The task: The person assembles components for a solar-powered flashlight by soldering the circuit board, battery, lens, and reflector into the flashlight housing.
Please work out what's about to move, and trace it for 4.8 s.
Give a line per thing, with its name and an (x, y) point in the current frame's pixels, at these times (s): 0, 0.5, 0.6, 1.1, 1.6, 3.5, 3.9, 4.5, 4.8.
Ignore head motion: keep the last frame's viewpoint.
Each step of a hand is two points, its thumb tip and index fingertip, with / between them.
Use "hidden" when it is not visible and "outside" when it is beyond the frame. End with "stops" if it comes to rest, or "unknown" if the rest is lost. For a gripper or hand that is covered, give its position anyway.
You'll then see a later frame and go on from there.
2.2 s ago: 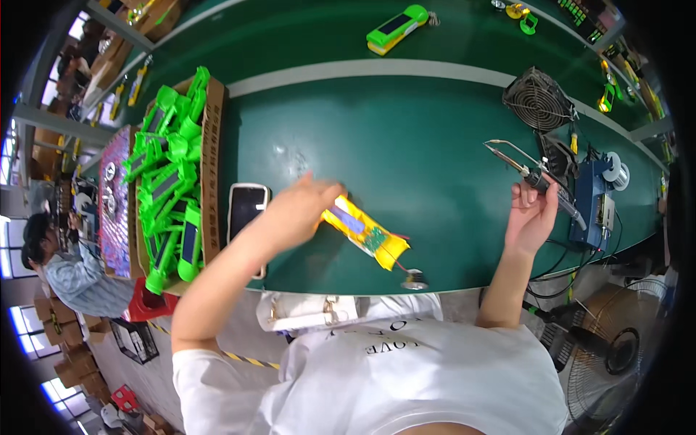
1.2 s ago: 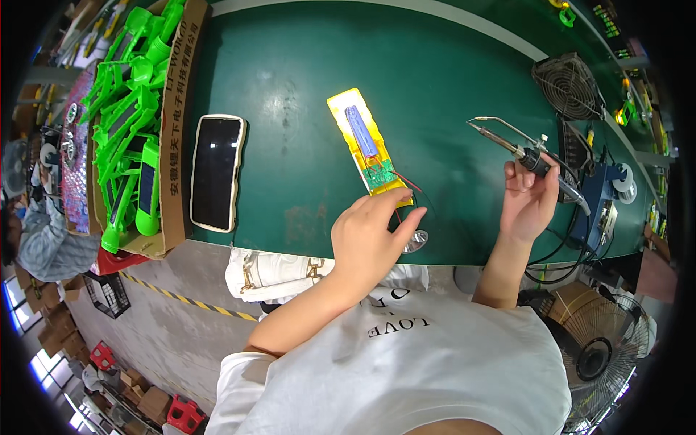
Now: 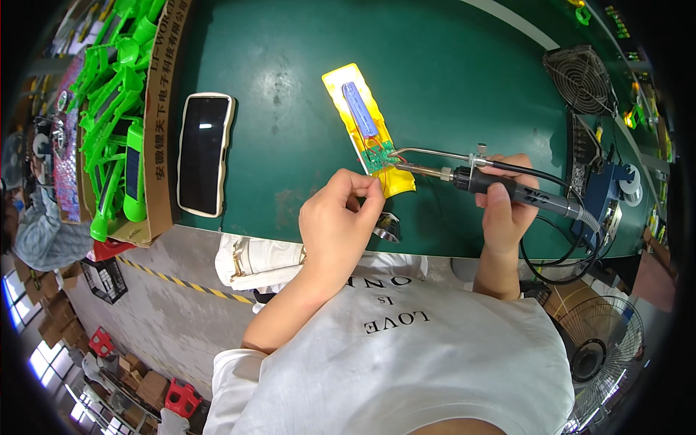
soldering iron: (478, 182) (475, 177) (477, 175) (507, 170) (506, 170) hidden (460, 174) stops
left hand: (371, 185)/(365, 190) (373, 182)/(371, 180) (376, 190)/(374, 183) (377, 207)/(371, 200) (367, 213)/(363, 209) unknown
right hand: (484, 185)/(484, 169) (478, 183)/(480, 167) (486, 180)/(486, 165) (523, 177)/(517, 162) (523, 179)/(516, 162) unknown

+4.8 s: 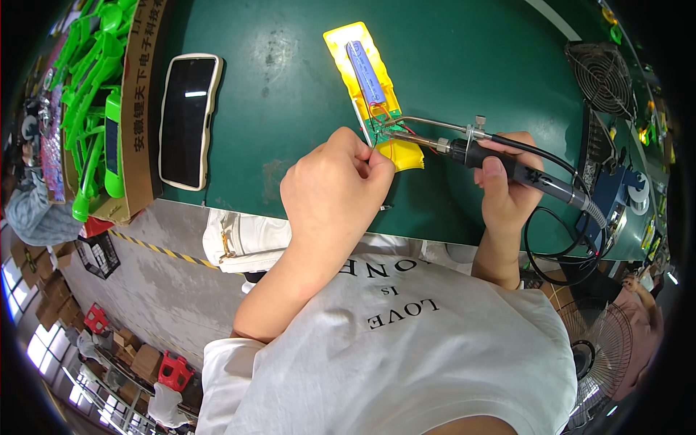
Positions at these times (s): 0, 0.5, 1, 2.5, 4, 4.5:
soldering iron: (475, 156) (508, 142) (524, 123) (529, 129) (565, 145) (566, 141)
yellow flashlight housing with battery and circuit board: (372, 94) (372, 94) (372, 94) (372, 94) (352, 117) (348, 165)
green flashlight housing with solar panel: (113, 145) (113, 145) (113, 145) (113, 140) (365, 106) (365, 106)
small silver reflector: hidden hidden (371, 204) (371, 204) (364, 199) (402, 232)
right hand: (479, 160)/(481, 143) (525, 139)/(512, 128) (547, 127)/(530, 118) (537, 121)/(526, 118) (581, 155)/(570, 142) (583, 156)/(572, 139)

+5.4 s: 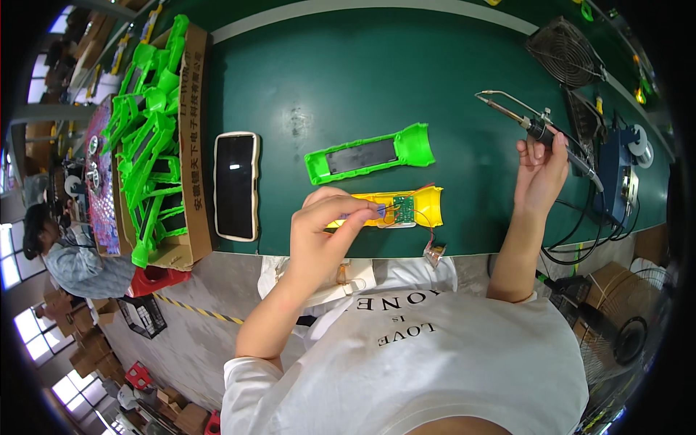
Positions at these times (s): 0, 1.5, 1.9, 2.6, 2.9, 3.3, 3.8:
soldering iron: (541, 132) (410, 150) stops
green flashlight housing with solar panel: (370, 154) (354, 163) (353, 162) (351, 162) (352, 162) (352, 162) hidden
left hand: (368, 218)/(371, 212) (319, 171)/(319, 167) stops
right hand: (561, 135)/(544, 126) (409, 152)/(404, 143) stops

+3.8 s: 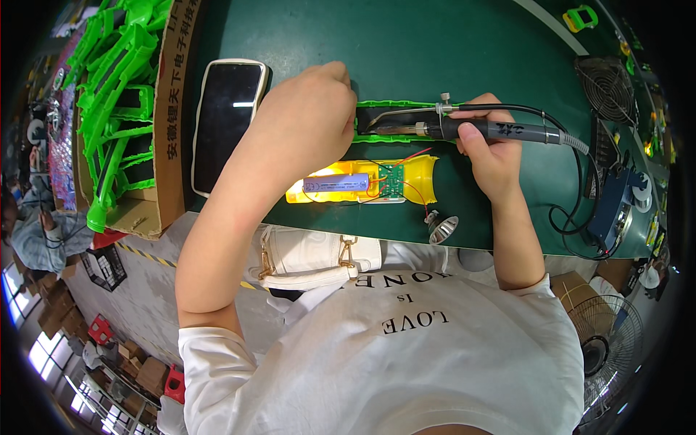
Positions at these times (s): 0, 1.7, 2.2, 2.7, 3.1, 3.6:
soldering iron: (458, 129) (459, 127) (458, 128) (463, 127) (486, 121) (508, 106)
green flashlight housing with solar panel: hidden (385, 122) (385, 122) (388, 122) (390, 121) (416, 120)
right hand: (456, 129)/(453, 118) (459, 126)/(455, 118) (457, 127)/(453, 118) (463, 125)/(458, 116) (491, 116)/(483, 108) (517, 97)/(505, 97)

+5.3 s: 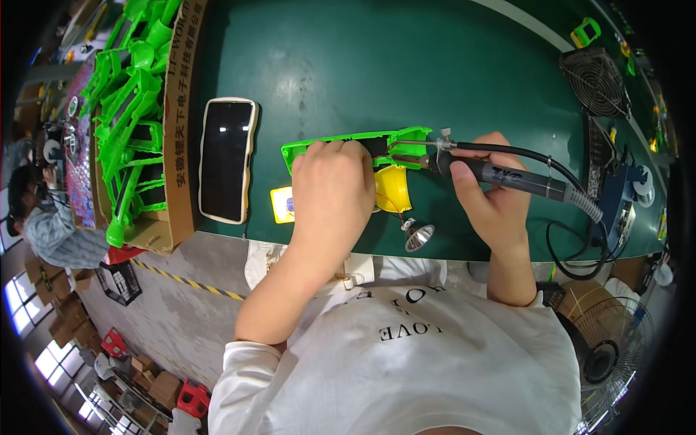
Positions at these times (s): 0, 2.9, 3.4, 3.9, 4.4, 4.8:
soldering iron: (465, 166) (460, 164) (459, 164) (505, 157) (526, 160) (554, 137)
right hand: (450, 166)/(456, 156) (447, 163)/(451, 154) (445, 165)/(451, 155) (500, 155)/(503, 144) (524, 153)/(527, 144) (563, 143)/(566, 132)

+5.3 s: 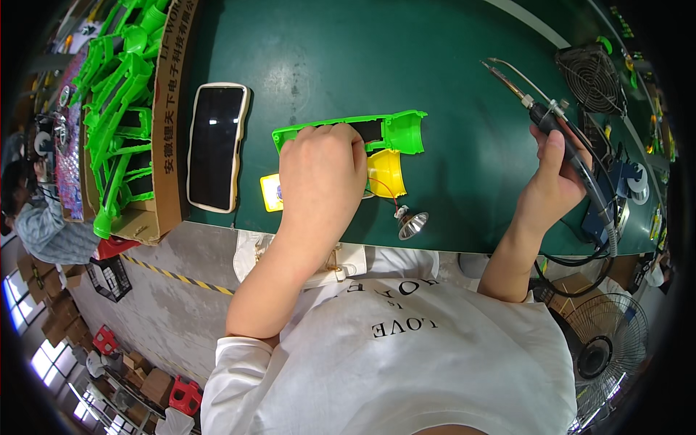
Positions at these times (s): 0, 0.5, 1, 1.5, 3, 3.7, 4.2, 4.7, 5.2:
soldering iron: (547, 124) (546, 121) (547, 125) (549, 139) (464, 157) (464, 157) (464, 157) (509, 152) (528, 125)
right hand: (553, 130)/(561, 121) (545, 127)/(555, 111) (557, 130)/(557, 118) (566, 141)/(556, 128) (452, 154)/(457, 143) unknown

